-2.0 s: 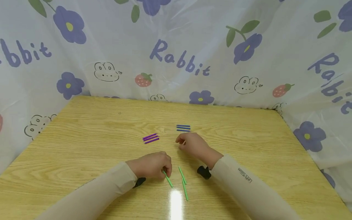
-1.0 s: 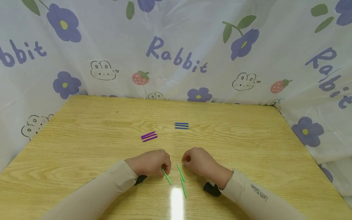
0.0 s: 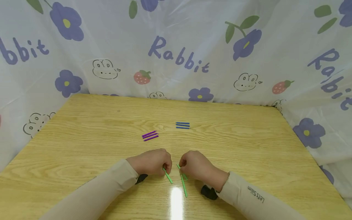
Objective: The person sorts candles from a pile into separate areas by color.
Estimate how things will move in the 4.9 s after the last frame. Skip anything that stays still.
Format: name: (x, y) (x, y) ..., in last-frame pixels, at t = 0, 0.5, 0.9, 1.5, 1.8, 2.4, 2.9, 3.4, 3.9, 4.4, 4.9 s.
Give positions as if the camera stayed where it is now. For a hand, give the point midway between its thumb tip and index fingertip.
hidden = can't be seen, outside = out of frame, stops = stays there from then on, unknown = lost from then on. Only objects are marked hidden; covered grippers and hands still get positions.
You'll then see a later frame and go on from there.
green candle: (182, 172) (183, 172) (182, 170) (191, 165) (198, 159) (212, 150) (218, 147) (221, 144) stops
right hand: (176, 168) (177, 169) (177, 168) (184, 159) (190, 153) (204, 143) (210, 140) stops

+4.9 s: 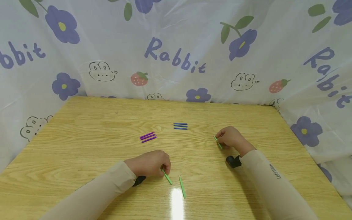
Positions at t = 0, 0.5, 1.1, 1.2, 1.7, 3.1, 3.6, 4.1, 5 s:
green candle: (167, 177) (169, 173) (181, 161) (183, 159) (195, 152) (210, 146) (211, 146) (213, 147) (215, 146)
left hand: (159, 172) (160, 169) (173, 158) (175, 157) (187, 149) (201, 141) (203, 141) (206, 141) (206, 143)

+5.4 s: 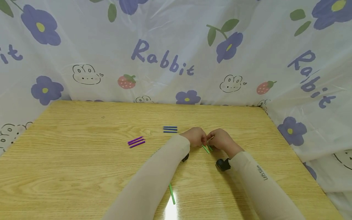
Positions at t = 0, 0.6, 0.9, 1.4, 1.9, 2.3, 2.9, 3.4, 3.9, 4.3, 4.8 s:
left hand: (197, 145) (199, 137) (195, 134) (185, 146) (173, 159) (167, 168) (161, 176) (161, 179) (162, 179) (162, 180) (162, 183)

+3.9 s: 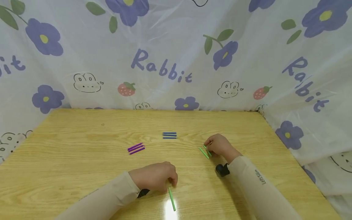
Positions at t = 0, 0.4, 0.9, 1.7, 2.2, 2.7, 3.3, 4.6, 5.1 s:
green candle: (172, 199) (172, 199) (172, 199) (172, 201) (172, 200) (174, 193) (181, 178) (193, 163) (197, 158)
left hand: (163, 186) (162, 187) (163, 190) (163, 191) (163, 191) (164, 183) (171, 172) (181, 158) (186, 154)

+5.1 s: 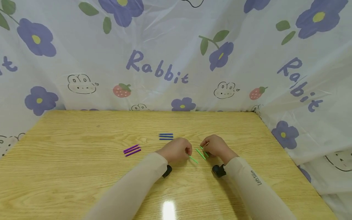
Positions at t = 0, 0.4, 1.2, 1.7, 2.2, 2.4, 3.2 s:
green candle: (193, 159) (195, 158) (199, 157) (199, 156) (200, 157) (200, 157) hidden
left hand: (182, 155) (183, 153) (188, 152) (189, 151) stops

